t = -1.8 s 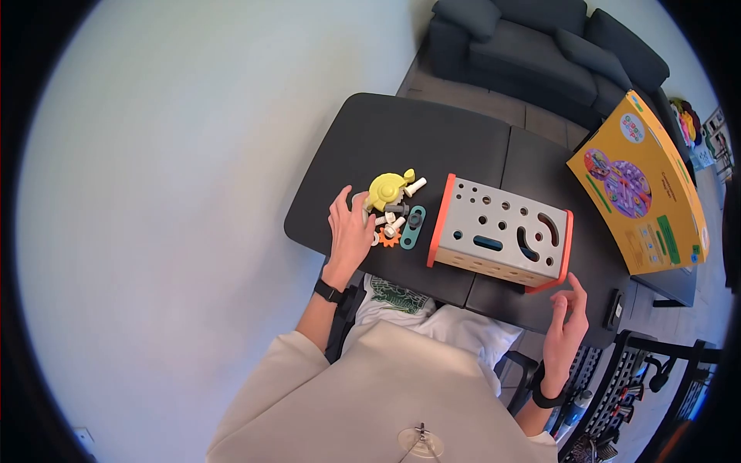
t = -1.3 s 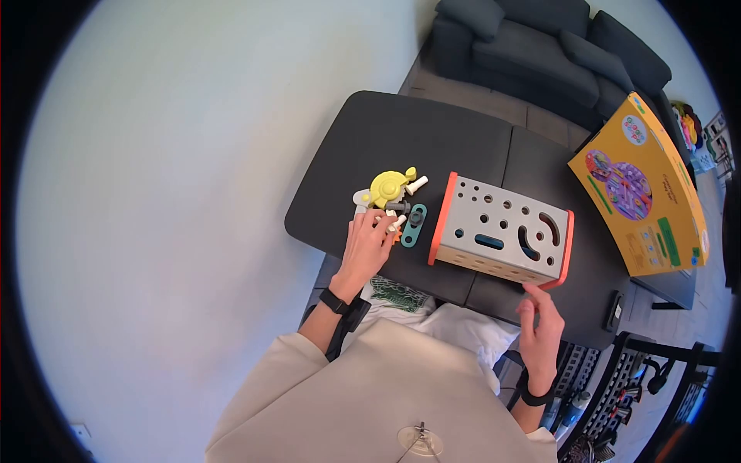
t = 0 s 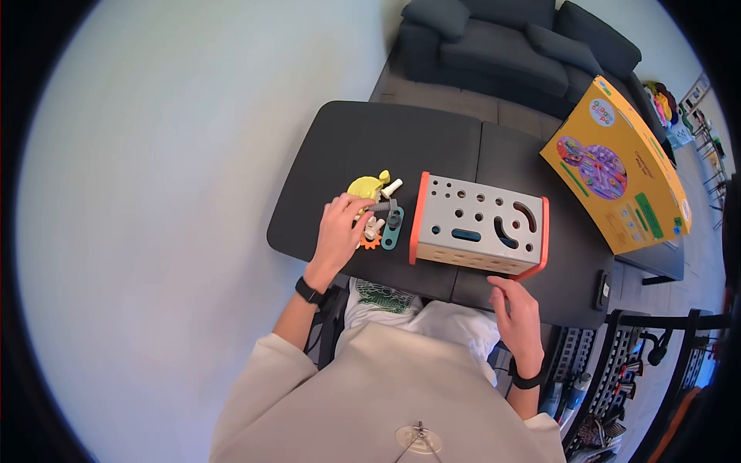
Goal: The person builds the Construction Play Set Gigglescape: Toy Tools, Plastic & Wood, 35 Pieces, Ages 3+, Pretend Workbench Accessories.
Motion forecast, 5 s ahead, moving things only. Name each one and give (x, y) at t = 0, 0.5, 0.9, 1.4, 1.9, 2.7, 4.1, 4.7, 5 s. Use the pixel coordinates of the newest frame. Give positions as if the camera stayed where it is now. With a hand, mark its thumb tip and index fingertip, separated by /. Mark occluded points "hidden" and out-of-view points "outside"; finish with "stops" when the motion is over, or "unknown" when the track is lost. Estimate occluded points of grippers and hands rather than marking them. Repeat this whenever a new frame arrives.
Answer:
wooden toy toolbox with red ends: (479, 226) (479, 226) (479, 226) (479, 226) (482, 223) (474, 257) (478, 240) stops
gray toy bolt: (384, 206) (464, 296) (497, 276) (495, 269) (496, 261) hidden (491, 266) stops
gray toy nut: (394, 220) (394, 220) (394, 220) (394, 220) (394, 220) hidden hidden (467, 238) (473, 247)
left hand: (368, 212)/(370, 200) (446, 288)/(458, 279) (434, 282)/(450, 264) (410, 268)/(399, 240) (415, 258)/(411, 230) (519, 194)/(506, 178) (395, 221)/(398, 208) (465, 242)/(470, 231) (457, 242)/(461, 237)
right hand: (495, 288)/(493, 276) (475, 306)/(473, 288) (497, 290)/(504, 279) (498, 279)/(512, 262) (499, 266)/(534, 234) (524, 269)/(503, 283) (508, 262)/(504, 266) (506, 270)/(505, 260) (505, 270)/(504, 259)

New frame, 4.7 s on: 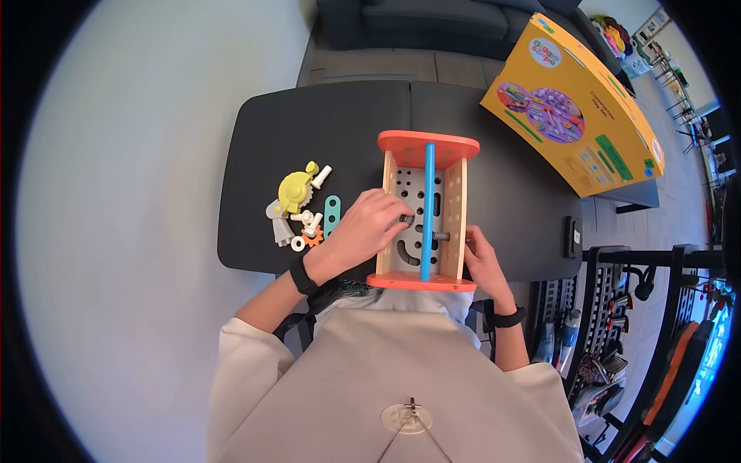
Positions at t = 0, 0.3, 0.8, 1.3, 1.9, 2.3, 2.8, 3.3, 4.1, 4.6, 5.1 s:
gray toy nut: (408, 218) (418, 224) (433, 234) (436, 233) (433, 232) (434, 234) (433, 235) (437, 235) stops
left hand: (405, 224)/(408, 211) (399, 222)/(402, 216) (422, 236)/(425, 222) (429, 239)/(417, 227) (425, 240)/(420, 223) (422, 239)/(420, 220) (424, 237)/(420, 222) (432, 238)/(428, 223) stops

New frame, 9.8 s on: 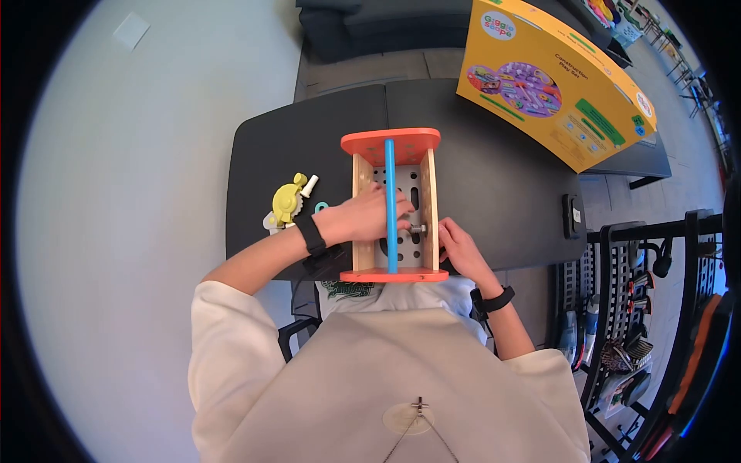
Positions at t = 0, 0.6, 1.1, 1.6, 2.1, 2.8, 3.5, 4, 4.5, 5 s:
wooden toy toolbox with red ends: (394, 207) (397, 203) (418, 179) (409, 173) stops
gray toy bolt: (418, 229) (418, 224) (455, 190) (427, 203) (423, 207) (418, 212) stops
white toy bolt: (309, 186) (309, 186) (309, 186) (309, 186) (309, 184) (313, 230) (350, 263) (366, 267) (361, 270) (353, 266)
orange toy gear: hidden (304, 244) (304, 244) (304, 244) (304, 244) (304, 244) (304, 244) (304, 244) (303, 246) (320, 250)
left hand: (404, 226)/(405, 212) (313, 193)/(321, 183) (282, 202)/(292, 193) (282, 227)/(287, 218) (298, 200)/(305, 190) (312, 238)/(313, 224) (334, 276)/(313, 248) (310, 250)/(289, 225) (311, 250)/(281, 226) (329, 261)/(300, 235)
right hand: (438, 222)/(434, 232) (431, 216)/(437, 217) (434, 206)/(463, 174) (432, 220)/(427, 203) (424, 220)/(411, 201) (362, 275)/(347, 250) (348, 269)/(343, 257) (363, 267)/(356, 258) (358, 270)/(352, 261) (357, 271)/(346, 261)

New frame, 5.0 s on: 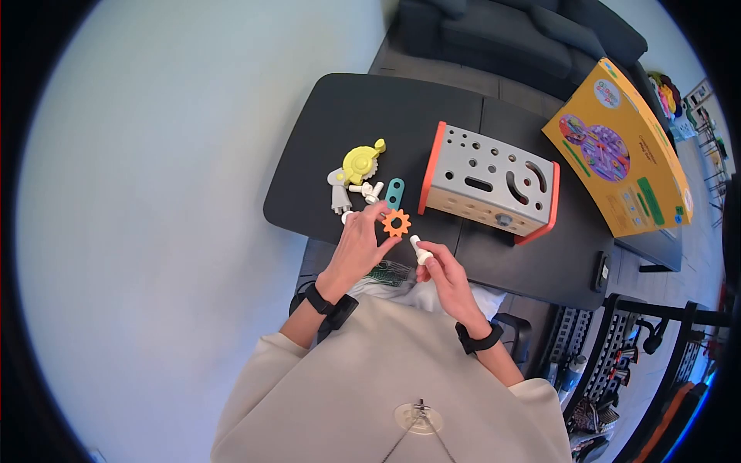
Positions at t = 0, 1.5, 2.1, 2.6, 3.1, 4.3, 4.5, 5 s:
white toy bolt: (420, 250) (466, 218) (465, 219) (465, 219) (466, 216) (478, 210) (485, 220) (487, 223)
orange toy gear: (396, 223) (464, 227) (464, 219) (467, 213) (467, 211) (478, 204) (484, 214) (487, 217)
white toy bolt: (374, 193) (374, 193) (374, 193) (374, 193) (374, 193) (374, 193) (376, 192) (418, 163)
left hand: (395, 237)/(383, 200) (467, 230)/(478, 173) (463, 222)/(464, 183) (462, 215)/(462, 184) (460, 211)/(464, 184) (365, 207)/(367, 191) (372, 203)/(372, 189) (404, 167)/(409, 151)
right hand: (428, 256)/(417, 243) (460, 233)/(467, 223) (464, 227)/(467, 218) (468, 220)/(460, 216) (468, 219)/(461, 222) (501, 210)/(495, 188) (506, 218)/(504, 193) (507, 220)/(505, 196)

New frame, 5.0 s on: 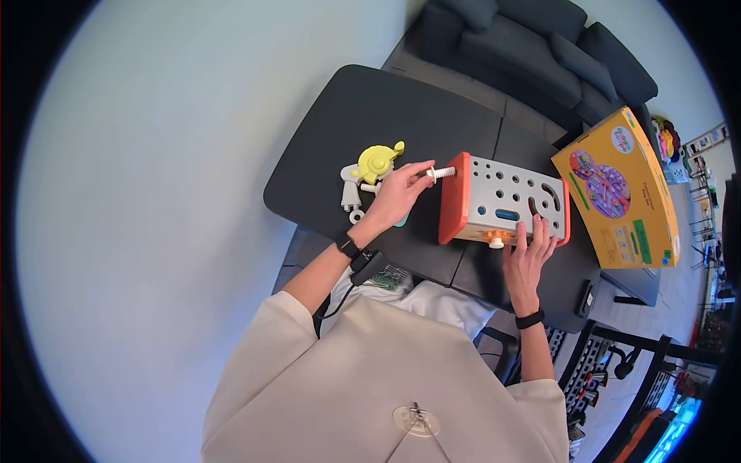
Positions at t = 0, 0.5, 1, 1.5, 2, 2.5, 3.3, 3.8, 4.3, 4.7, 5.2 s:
wooden toy toolbox with red ends: (505, 201) (504, 201) (505, 202) (509, 206) (513, 210) (513, 210) (510, 208) (513, 204) (523, 217) (516, 229) (512, 220)
gray toy bolt: (548, 249) (548, 249) (548, 249) (548, 249) (548, 249) (548, 249) (548, 249) (563, 225) (579, 195) (558, 213) (545, 213)
white toy bolt: (496, 242) (496, 242) (496, 241) (495, 240) (498, 241) (498, 241) (498, 241) (503, 216) (525, 166) (509, 186) (500, 195)
orange toy gear: (497, 236) (496, 236) (496, 235) (496, 234) (498, 234) (498, 234) (498, 234) (501, 210) (522, 171) hidden hidden
white toy bolt: (441, 174) (449, 174) (454, 172) (455, 173) (456, 172) (456, 172) (456, 167) (460, 182) (463, 196) (455, 218) (454, 220)
white toy nut: (357, 216) (357, 216) (362, 221) (368, 224) (470, 270) (533, 265) (519, 252) (534, 251) (565, 244) (565, 227) (555, 214)
left hand: (427, 176)/(432, 160) (444, 173)/(448, 155) (384, 208)/(386, 195) (365, 231)/(366, 224) (463, 273)/(463, 268) (441, 211)/(439, 185) (456, 161)/(451, 159) (450, 153)/(448, 150) (454, 193)/(446, 178) (445, 211)/(442, 205) (440, 215)/(440, 209)
right hand: (512, 241)/(519, 219) (512, 240)/(520, 218) (513, 239)/(520, 217) (512, 253)/(523, 221) (465, 285)/(473, 268) (524, 272)/(535, 262) (518, 254)/(524, 249) (532, 256)/(540, 249) (560, 249)/(566, 239) (563, 232)/(562, 227) (556, 217)/(560, 209)

